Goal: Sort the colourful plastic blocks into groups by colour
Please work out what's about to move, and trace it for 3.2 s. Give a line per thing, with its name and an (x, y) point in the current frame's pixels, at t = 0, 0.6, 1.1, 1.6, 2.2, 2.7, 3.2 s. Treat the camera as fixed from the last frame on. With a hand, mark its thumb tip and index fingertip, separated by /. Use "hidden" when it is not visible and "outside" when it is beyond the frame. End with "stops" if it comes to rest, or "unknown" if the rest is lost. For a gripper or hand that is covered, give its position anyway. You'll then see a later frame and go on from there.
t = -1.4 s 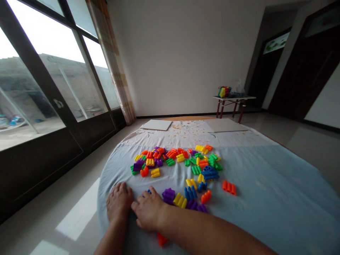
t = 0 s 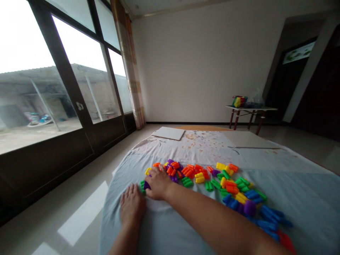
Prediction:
pile of colourful plastic blocks: (212, 184) (214, 180) (222, 181) (226, 195) (232, 190) (226, 185) (236, 210)
left hand: (139, 193)/(137, 184) (144, 190)/(136, 185) stops
right hand: (146, 191)/(146, 181) (185, 193)/(183, 187) (152, 174)/(152, 166) (200, 171)/(198, 170) (184, 203)/(182, 197) (181, 159)/(182, 153) (206, 174)/(204, 173)

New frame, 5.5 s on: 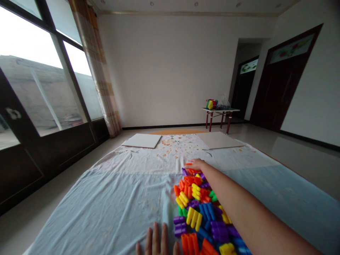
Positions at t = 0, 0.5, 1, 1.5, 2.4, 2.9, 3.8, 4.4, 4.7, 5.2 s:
pile of colourful plastic blocks: (202, 209) (206, 223) (208, 222) (203, 222) (201, 223) (191, 212) (185, 211) (187, 219) (188, 224) (186, 221)
right hand: (185, 168)/(190, 164) (191, 186)/(189, 185) (229, 194)/(231, 187) (207, 199)/(207, 187) outside/(243, 227) outside/(211, 206) (204, 174)/(203, 172) (184, 183)/(183, 173) (197, 196)/(191, 175) outside/(209, 210)

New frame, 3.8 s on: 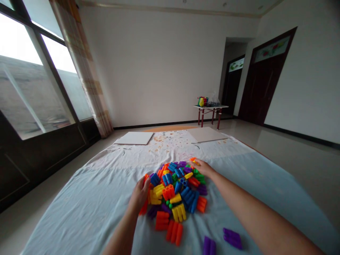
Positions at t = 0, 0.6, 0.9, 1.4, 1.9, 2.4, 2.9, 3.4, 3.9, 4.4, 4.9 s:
pile of colourful plastic blocks: (173, 195) (174, 200) (173, 202) (173, 202) (171, 200) (171, 205) (169, 205) (169, 208) (168, 212) (172, 208) (174, 207)
left hand: (148, 178)/(148, 177) (151, 179)/(153, 177) (143, 185)/(148, 185) (149, 198)/(148, 189) (163, 200)/(161, 198) (161, 199)/(157, 196) (154, 206)/(151, 199) (149, 203)/(149, 202) (131, 203)/(138, 196) (137, 204)/(140, 195) (137, 199)/(140, 195)
right hand: (190, 163)/(190, 162) (171, 171)/(171, 163) (180, 178)/(177, 163) (197, 246)/(193, 191) (189, 166)/(190, 159) (169, 181)/(166, 173) (158, 211)/(154, 197) (170, 181)/(166, 179) (157, 179)/(160, 173) (187, 179)/(184, 172) (200, 197)/(194, 187)

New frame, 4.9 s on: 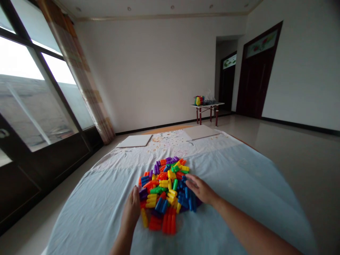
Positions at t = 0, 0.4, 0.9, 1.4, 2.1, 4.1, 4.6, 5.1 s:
left hand: (137, 188)/(140, 187) (160, 209)/(157, 197) (159, 217)/(157, 208) (189, 218)/(187, 209) (170, 210)/(170, 205) unknown
right hand: (187, 183)/(184, 177) (192, 199)/(189, 191) (192, 198)/(188, 186) (191, 196)/(189, 192) (197, 186)/(192, 185) (196, 181)/(194, 180) (195, 181)/(194, 180) (193, 187)/(190, 187)

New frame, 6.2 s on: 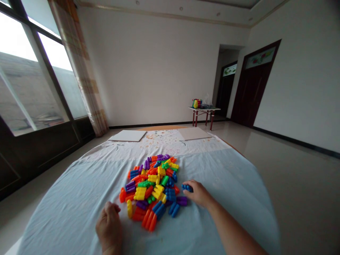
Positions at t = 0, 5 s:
blue plastic block: (188, 188) (187, 156)
left hand: (111, 204)/(118, 211) (109, 190)/(111, 190)
right hand: (185, 191)/(182, 185) (179, 179)/(178, 172)

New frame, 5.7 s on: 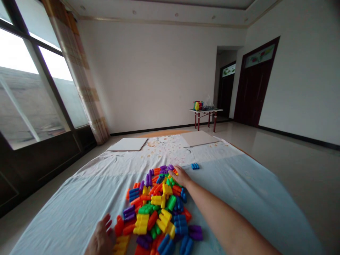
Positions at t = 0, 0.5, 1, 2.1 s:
pile of colourful plastic blocks: (157, 209) (151, 215) (148, 217) (142, 224)
right hand: (169, 172)/(172, 167) (157, 175)/(157, 173) (162, 184)/(161, 181) (157, 207)/(161, 194)

